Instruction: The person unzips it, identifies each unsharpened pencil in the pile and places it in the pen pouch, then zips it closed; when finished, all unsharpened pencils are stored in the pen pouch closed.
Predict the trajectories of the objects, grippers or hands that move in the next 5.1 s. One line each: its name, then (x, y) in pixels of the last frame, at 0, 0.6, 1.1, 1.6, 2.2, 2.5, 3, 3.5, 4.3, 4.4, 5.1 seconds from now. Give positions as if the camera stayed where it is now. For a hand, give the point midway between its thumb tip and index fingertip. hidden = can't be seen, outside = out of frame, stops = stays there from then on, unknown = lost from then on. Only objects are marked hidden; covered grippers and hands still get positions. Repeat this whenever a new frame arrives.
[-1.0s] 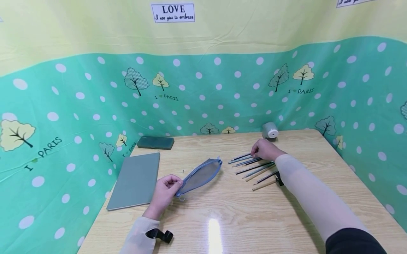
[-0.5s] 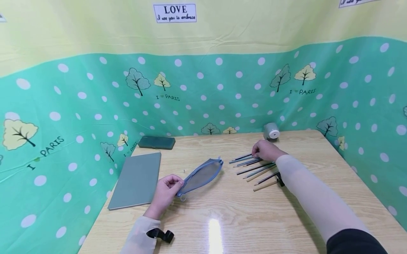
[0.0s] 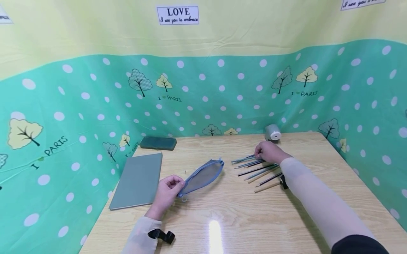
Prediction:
teal unsharpened pencil: (247, 158) (245, 154) (242, 155) (235, 154) (229, 158) (227, 160) (223, 166) (220, 172) (217, 176) stops
right hand: (255, 158) (251, 154) (246, 156) (237, 154) (233, 157) (232, 159) (226, 164) (222, 169) (218, 173) (218, 174) (215, 177)

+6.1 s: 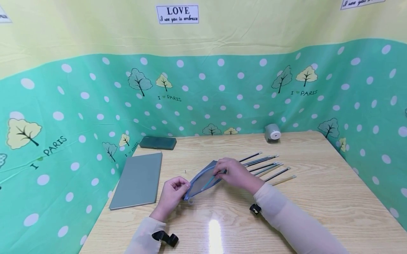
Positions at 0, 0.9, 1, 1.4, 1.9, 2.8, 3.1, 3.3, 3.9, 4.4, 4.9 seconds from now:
right hand: (212, 178) (209, 179) (209, 179) (208, 180) (208, 180) (208, 180) (210, 178) (211, 178) (215, 171) (227, 166) (237, 162)

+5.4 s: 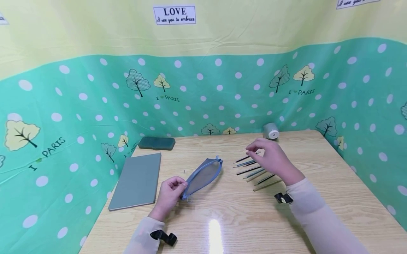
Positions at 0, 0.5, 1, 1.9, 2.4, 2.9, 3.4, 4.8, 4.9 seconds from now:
right hand: (246, 152) (254, 147) (259, 145) (261, 155) (261, 161) (259, 165) stops

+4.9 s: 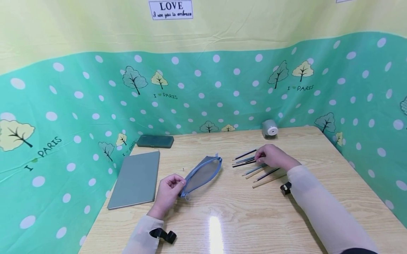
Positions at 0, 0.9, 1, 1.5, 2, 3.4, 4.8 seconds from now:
black unsharpened pencil: (250, 162) (239, 159) (238, 158) (232, 161) (220, 167) (214, 176) (210, 180)
right hand: (256, 162) (243, 159) (242, 159) (234, 162) (223, 165) (215, 175) (211, 178)

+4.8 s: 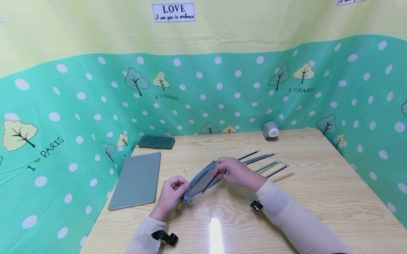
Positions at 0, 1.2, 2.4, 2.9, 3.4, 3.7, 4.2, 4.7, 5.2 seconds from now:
black unsharpened pencil: (211, 181) (204, 186) (201, 178) (202, 177) (202, 176) (202, 175) (201, 175) (201, 175) hidden
right hand: (212, 179) (208, 183) (211, 178) (219, 172) (238, 165) (250, 159) (256, 155) (263, 150) (266, 150)

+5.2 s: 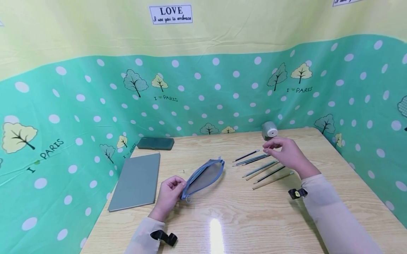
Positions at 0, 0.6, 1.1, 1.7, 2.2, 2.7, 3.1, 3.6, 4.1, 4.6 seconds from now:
tan unsharpened pencil: (261, 171) (261, 171) (261, 171) (261, 171) (261, 171) (260, 171) (260, 171) (256, 167) (249, 165) (240, 170)
right hand: (264, 149) (265, 152) (266, 159) (267, 166) (267, 168) (267, 169) (267, 170) (263, 166) (254, 166) (243, 170)

